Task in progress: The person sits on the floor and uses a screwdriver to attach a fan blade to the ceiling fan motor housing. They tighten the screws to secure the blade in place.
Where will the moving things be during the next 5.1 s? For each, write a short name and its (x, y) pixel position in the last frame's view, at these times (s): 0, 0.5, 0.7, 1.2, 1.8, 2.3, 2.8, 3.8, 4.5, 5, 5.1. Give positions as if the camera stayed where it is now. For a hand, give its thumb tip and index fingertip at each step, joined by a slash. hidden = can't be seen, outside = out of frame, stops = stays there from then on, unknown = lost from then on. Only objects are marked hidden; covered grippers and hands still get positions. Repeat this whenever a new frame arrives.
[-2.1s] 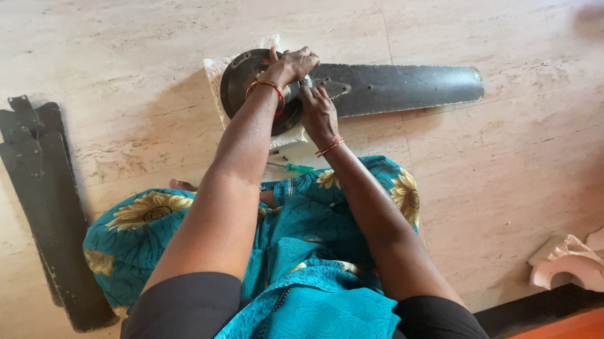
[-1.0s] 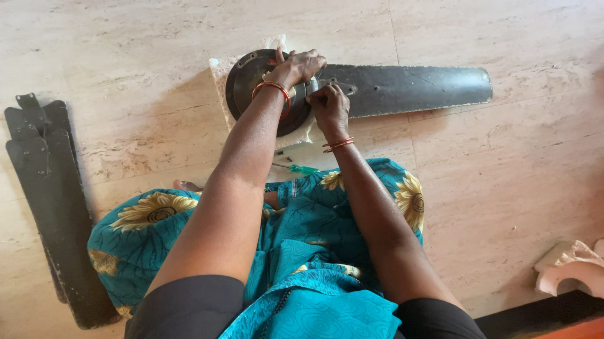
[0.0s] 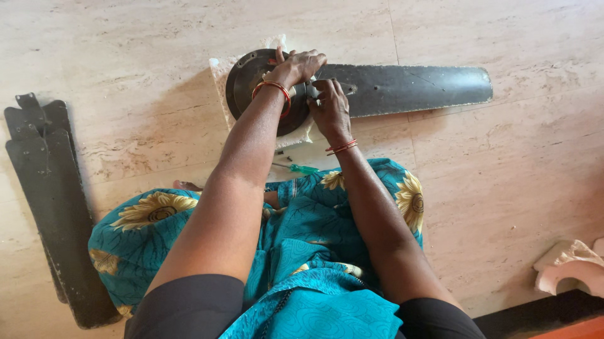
left hand: (313, 65)/(320, 61) (314, 69)/(320, 63) (314, 65)/(318, 61) (311, 68)/(318, 65) (313, 66)/(315, 65) (314, 67)/(317, 63) (309, 67)/(313, 67) (238, 120)/(243, 118) (237, 122)/(243, 123) stops

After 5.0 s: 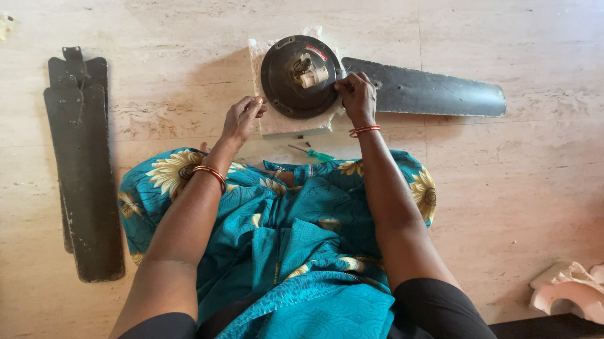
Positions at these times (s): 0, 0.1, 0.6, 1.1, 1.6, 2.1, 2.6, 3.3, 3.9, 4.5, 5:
left hand: (259, 99)/(263, 103) (259, 99)/(263, 103) (258, 99)/(264, 103) (258, 100)/(263, 102) (262, 102)/(265, 104) (280, 124)/(277, 105) stops

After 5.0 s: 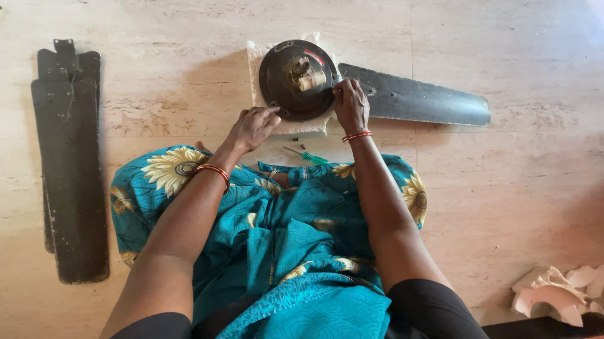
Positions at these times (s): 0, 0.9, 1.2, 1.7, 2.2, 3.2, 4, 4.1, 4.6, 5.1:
green-handled screwdriver: (310, 156) (310, 156) (311, 158) (312, 140) (316, 116) (362, 82) (356, 82) (355, 81) (344, 79) (342, 80)
left hand: (278, 120)/(276, 110) (279, 122)/(276, 112) (280, 124)/(276, 113) (290, 148)/(287, 124) (296, 133)/(296, 134) (286, 133)/(283, 110) stops
right hand: (338, 91)/(340, 90) (329, 162)/(334, 154) (330, 162)/(330, 157) (329, 131)/(330, 121) (326, 103)/(324, 92) (365, 74)/(376, 64) (358, 75)/(366, 64) (358, 74)/(365, 63) (340, 77)/(344, 70) (341, 78)/(346, 66)

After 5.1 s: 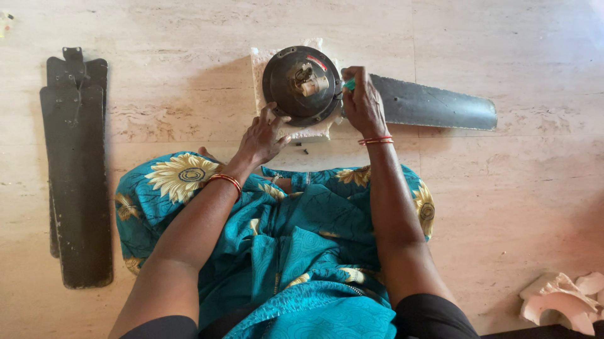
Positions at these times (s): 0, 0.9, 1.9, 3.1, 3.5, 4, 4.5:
green-handled screwdriver: (348, 87) (347, 85) (356, 90) (347, 88) (348, 86) (370, 77) (361, 77)
right hand: (345, 84)/(350, 72) (343, 82)/(349, 64) (357, 83)/(370, 74) (348, 89)/(348, 72) (340, 84)/(351, 78) (369, 71)/(383, 68) (360, 69)/(372, 66)

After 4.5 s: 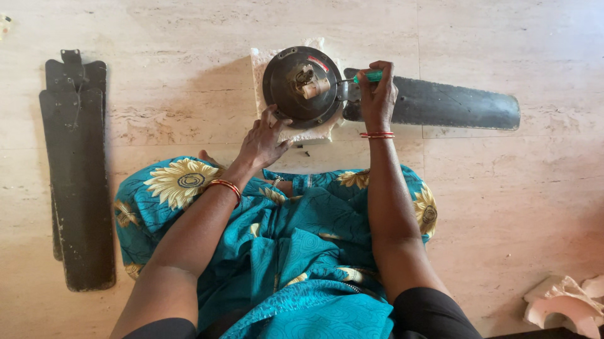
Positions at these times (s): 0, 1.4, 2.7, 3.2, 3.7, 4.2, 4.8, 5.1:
right hand: (360, 71)/(372, 67) (351, 76)/(362, 70) (361, 80)/(368, 73) (360, 86)/(363, 76) (356, 89)/(354, 80) (346, 68)/(358, 62) (360, 80)/(369, 72) (351, 72)/(370, 72)

